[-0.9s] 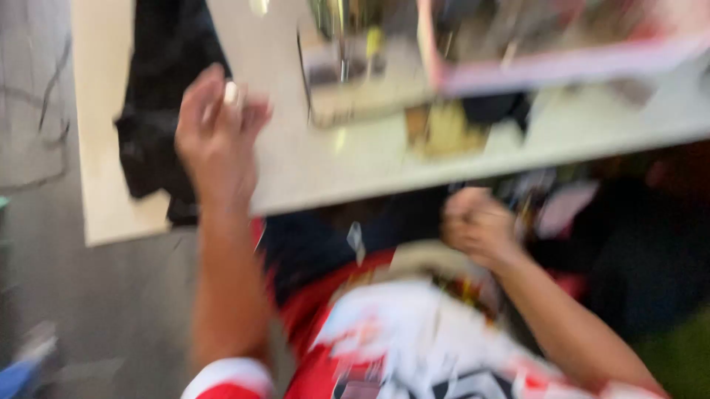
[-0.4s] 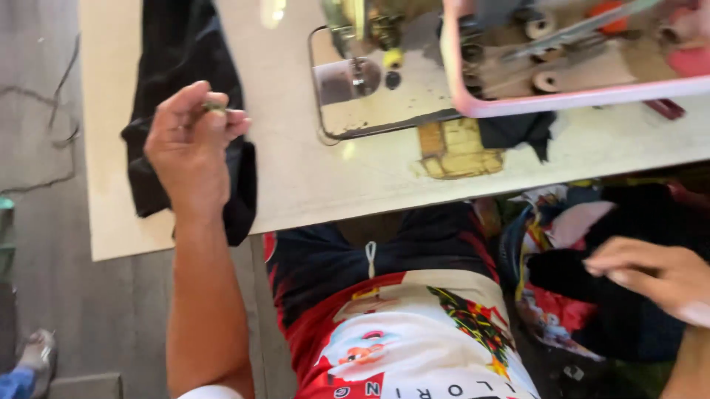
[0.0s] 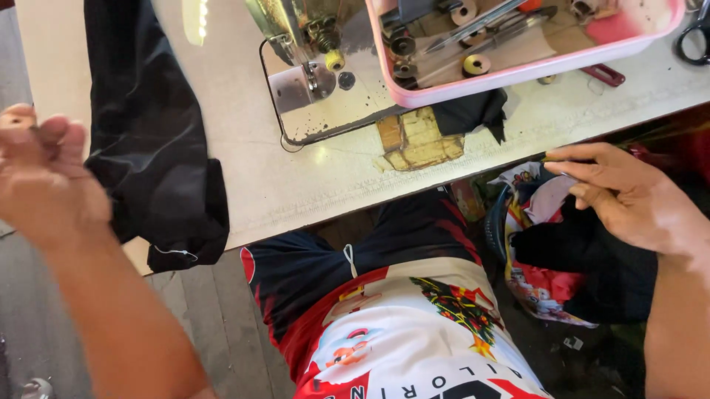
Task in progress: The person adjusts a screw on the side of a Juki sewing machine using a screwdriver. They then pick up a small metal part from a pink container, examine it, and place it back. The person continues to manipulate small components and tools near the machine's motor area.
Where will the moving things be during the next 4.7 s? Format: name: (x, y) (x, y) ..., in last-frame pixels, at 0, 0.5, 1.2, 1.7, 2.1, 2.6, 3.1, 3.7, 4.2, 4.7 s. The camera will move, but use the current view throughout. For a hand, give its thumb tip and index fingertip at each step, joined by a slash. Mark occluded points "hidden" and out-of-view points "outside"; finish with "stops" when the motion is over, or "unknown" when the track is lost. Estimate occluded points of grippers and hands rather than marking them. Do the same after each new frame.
small metal bobbin with dark thread: (44, 135) (100, 132) (186, 126) (196, 112) (202, 111) (290, 126) (315, 125) (346, 129) (415, 144) (507, 129)
thread snips with dark red handle: (600, 73) (600, 73) (600, 73) (512, 96) (438, 116) (338, 142) (334, 139) (385, 85) hidden hidden
thin metal rod: (551, 160) (684, 86) (445, 105) (474, 103) (474, 103) (474, 103) (474, 103) (474, 103) (474, 103) hidden
left hand: (22, 121)/(11, 111) (33, 138)/(7, 101) (185, 136)/(190, 118) (207, 119)/(203, 102) (222, 121)/(214, 106) (285, 125)/(301, 122) (311, 124)/(322, 122) (347, 134)/(347, 119) (416, 149)/(417, 132) (493, 129)/(490, 122)
right hand: (581, 191)/(551, 166) (646, 84)/(645, 66) (467, 98)/(472, 79) (592, 57)/(590, 33) unknown

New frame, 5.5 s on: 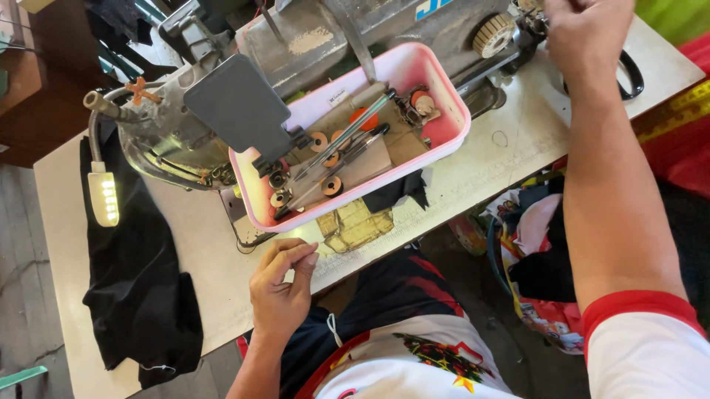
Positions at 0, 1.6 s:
left hand: (312, 254)/(315, 247) (291, 254)/(298, 250)
right hand: outside/(537, 14) (458, 110)/(468, 93)

